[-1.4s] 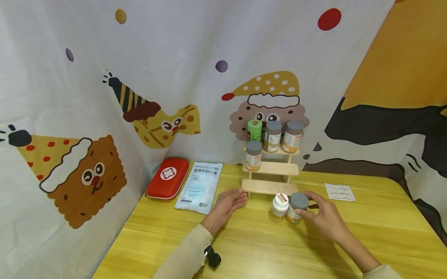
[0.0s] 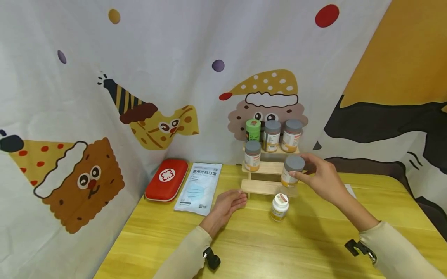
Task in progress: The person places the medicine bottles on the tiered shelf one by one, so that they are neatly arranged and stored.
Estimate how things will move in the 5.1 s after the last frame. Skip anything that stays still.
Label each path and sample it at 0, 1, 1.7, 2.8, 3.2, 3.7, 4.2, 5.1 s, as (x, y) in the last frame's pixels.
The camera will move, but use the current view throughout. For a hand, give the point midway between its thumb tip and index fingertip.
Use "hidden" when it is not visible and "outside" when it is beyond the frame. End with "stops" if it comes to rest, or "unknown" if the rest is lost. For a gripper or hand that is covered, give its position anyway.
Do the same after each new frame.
gray-capped medicine bottle: (292, 170) (273, 158) stops
small white medicine bottle: (279, 207) (279, 207) (279, 207) (279, 207) (279, 207) (279, 206) (279, 205) (286, 188)
right hand: (294, 164) (275, 151) (276, 150) (285, 176) (283, 193) (282, 199) (281, 201) (289, 184)

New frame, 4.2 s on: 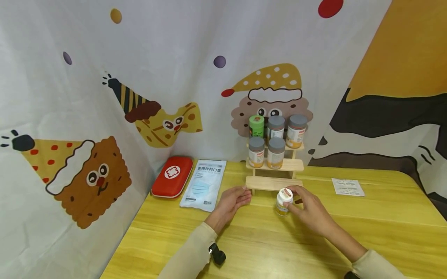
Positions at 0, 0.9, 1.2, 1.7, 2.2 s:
small white medicine bottle: (284, 201) (290, 185) (296, 173) (298, 159) (296, 154)
right hand: (286, 198) (293, 180) (298, 168) (301, 155) (300, 148)

